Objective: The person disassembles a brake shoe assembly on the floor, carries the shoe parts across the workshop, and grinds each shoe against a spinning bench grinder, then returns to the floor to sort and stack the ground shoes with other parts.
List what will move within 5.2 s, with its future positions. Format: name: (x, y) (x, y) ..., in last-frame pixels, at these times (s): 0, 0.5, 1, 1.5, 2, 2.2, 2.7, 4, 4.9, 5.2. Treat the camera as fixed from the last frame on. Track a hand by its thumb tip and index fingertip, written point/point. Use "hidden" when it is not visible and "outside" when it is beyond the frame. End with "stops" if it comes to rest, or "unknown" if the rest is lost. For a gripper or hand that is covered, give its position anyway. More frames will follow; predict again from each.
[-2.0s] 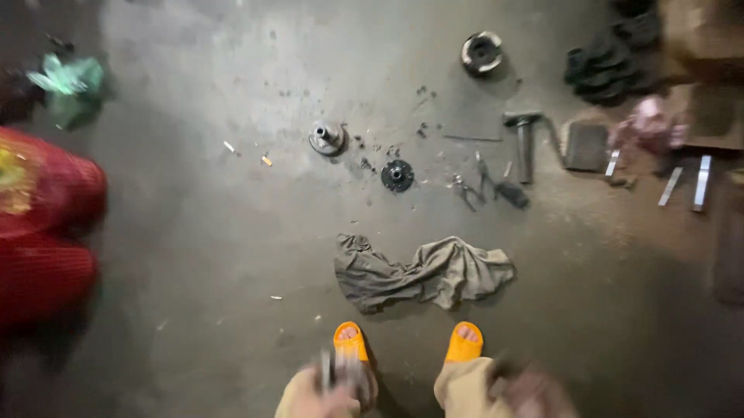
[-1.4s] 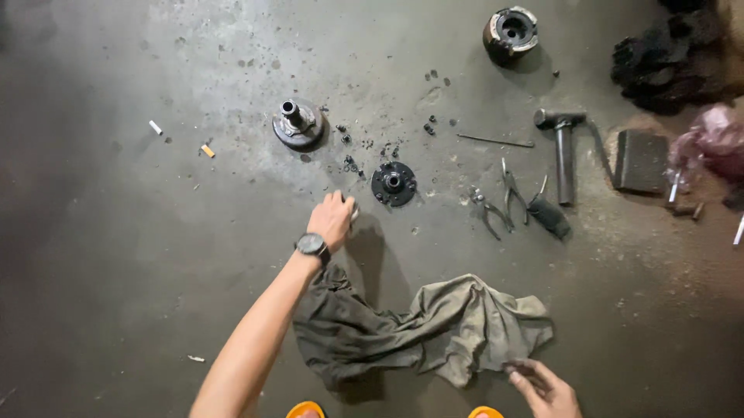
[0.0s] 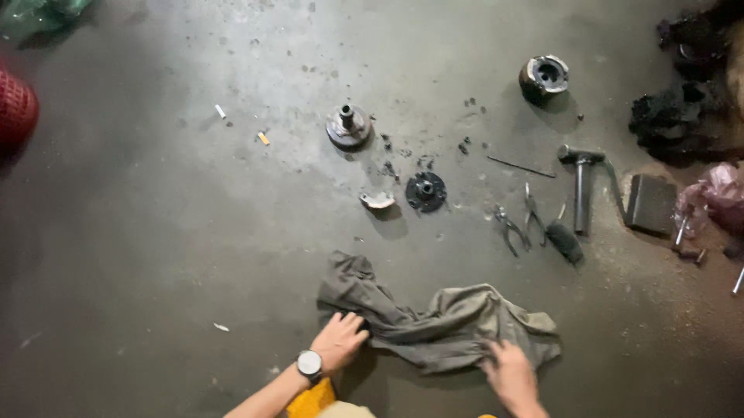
gray-green cloth: (432, 325) (439, 310) (452, 306) (435, 350) stops
black round hub plate: (425, 192) (425, 192) (425, 192) (425, 192) (425, 192) (433, 195) (432, 217) (441, 214) (434, 203) (436, 205)
curved metal brake shoe: (377, 200) (377, 200) (377, 200) (377, 200) (377, 200) (377, 200) (399, 196) (449, 232) hidden hidden
curved metal brake shoe: (377, 201) (377, 201) (377, 201) (377, 201) (377, 201) (377, 201) (377, 201) (377, 201) (464, 224) (456, 211)
left hand: (358, 350)/(366, 334) (381, 308)/(376, 286) (370, 327)/(368, 308) (379, 317)/(377, 293) (387, 276)/(389, 256) (397, 221)/(396, 188) (401, 210)/(403, 190) (435, 217)/(439, 210) (450, 233)/(444, 210) (439, 218)/(433, 203)
right hand: (488, 364)/(491, 339) (550, 322)/(548, 305) (565, 332)/(559, 311) (499, 342)/(497, 316) (481, 265)/(484, 252) (444, 206)/(444, 186) (447, 223)/(446, 218) (445, 240)/(450, 222) (471, 217)/(466, 210) (453, 215)/(458, 198)

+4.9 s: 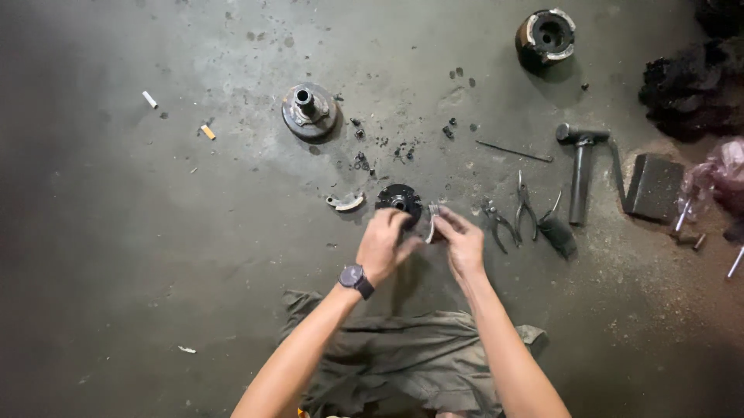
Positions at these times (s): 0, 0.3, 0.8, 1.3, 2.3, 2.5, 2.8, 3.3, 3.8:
black round hub plate: (398, 204) (402, 202) (401, 219) (401, 219) (402, 219) (397, 222) (390, 222) stops
curved metal brake shoe: (432, 224) (424, 210) (409, 246) (411, 250) (423, 221) (416, 238) (415, 237) (420, 232) (420, 232)
curved metal brake shoe: (345, 203) (345, 203) (343, 202) (341, 200) (375, 251) stops
left hand: (415, 241)/(407, 216) (406, 217)/(399, 200) (359, 208)/(357, 184) (340, 214)/(336, 202) (397, 230)/(399, 218) (389, 225)/(388, 208) (363, 216)/(363, 197) (386, 231)/(385, 208) (391, 225)/(388, 212)
right hand: (440, 218)/(435, 208) (420, 215)/(425, 197) (405, 253)/(407, 232) (411, 246)/(412, 240) (421, 233)/(422, 208) (416, 248)/(418, 221) (414, 228)/(422, 210) (413, 162)/(413, 151) (404, 212)/(403, 204)

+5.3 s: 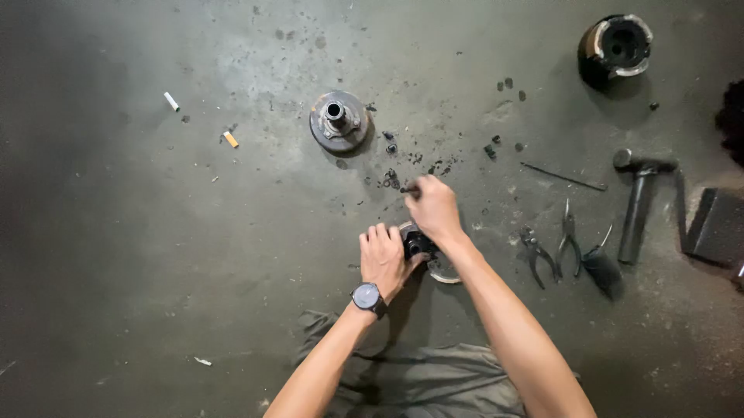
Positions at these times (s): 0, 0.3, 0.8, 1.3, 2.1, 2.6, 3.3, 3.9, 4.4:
curved metal brake shoe: (406, 229) hidden hidden hidden hidden hidden (421, 222) stops
curved metal brake shoe: (444, 275) (444, 275) (441, 265) (437, 257) (442, 242) (438, 233) (450, 270) stops
left hand: (424, 256)/(395, 238) (429, 256)/(403, 227) (407, 249)/(407, 224) (407, 249)/(407, 225) (413, 256)/(408, 223) (416, 258)/(407, 224) (419, 271)/(415, 223) (417, 264)/(411, 221) (422, 281)/(412, 226)
right hand: (410, 196)/(416, 188) (468, 228)/(475, 222) (440, 244)/(440, 233) (435, 245)/(435, 236) (464, 237)/(468, 225) (442, 237)/(438, 224) (456, 200)/(452, 187) (433, 166)/(433, 151) (506, 190)/(509, 184)

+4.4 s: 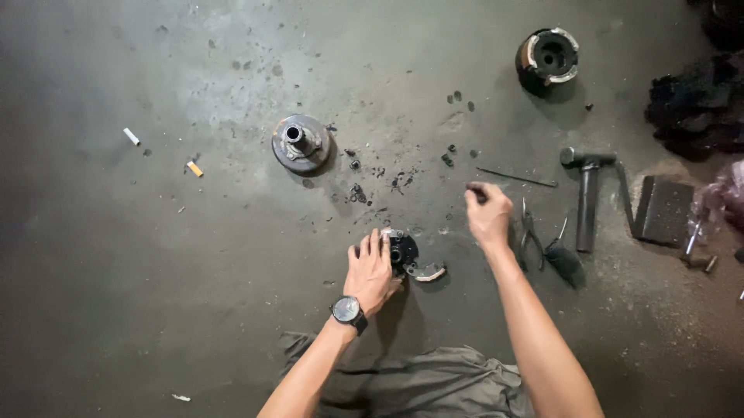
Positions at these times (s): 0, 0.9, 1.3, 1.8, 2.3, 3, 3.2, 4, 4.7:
black round hub plate: (399, 253) (394, 252) (384, 244) stops
curved metal brake shoe: (389, 233) (386, 231) (372, 228) stops
left hand: (398, 287)/(383, 234) (394, 279)/(381, 234) (354, 240)/(347, 225) (360, 188)/(350, 181) (304, 207)/(297, 199) (378, 296)/(378, 281) (375, 301)/(378, 281) (450, 208)/(459, 182) (447, 212)/(455, 189)
right hand: (469, 191)/(471, 185) (416, 225)/(425, 197) (413, 223)/(423, 196) (413, 221)/(425, 189) (413, 219)/(424, 191) (422, 215)/(423, 203) (428, 216)/(433, 206) (666, 116)/(676, 114) (701, 82)/(694, 80)

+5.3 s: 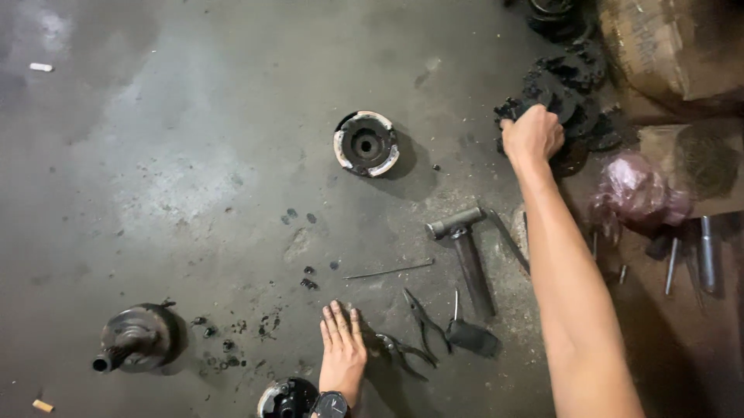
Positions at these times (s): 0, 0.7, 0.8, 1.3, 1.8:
black toothed metal plate: (520, 120) (524, 151) (525, 148) (509, 116) (520, 118)
right hand: (503, 124)/(525, 122) (535, 147)/(532, 130) (525, 138)/(536, 121) (503, 127)/(517, 125) (508, 124)/(528, 109)

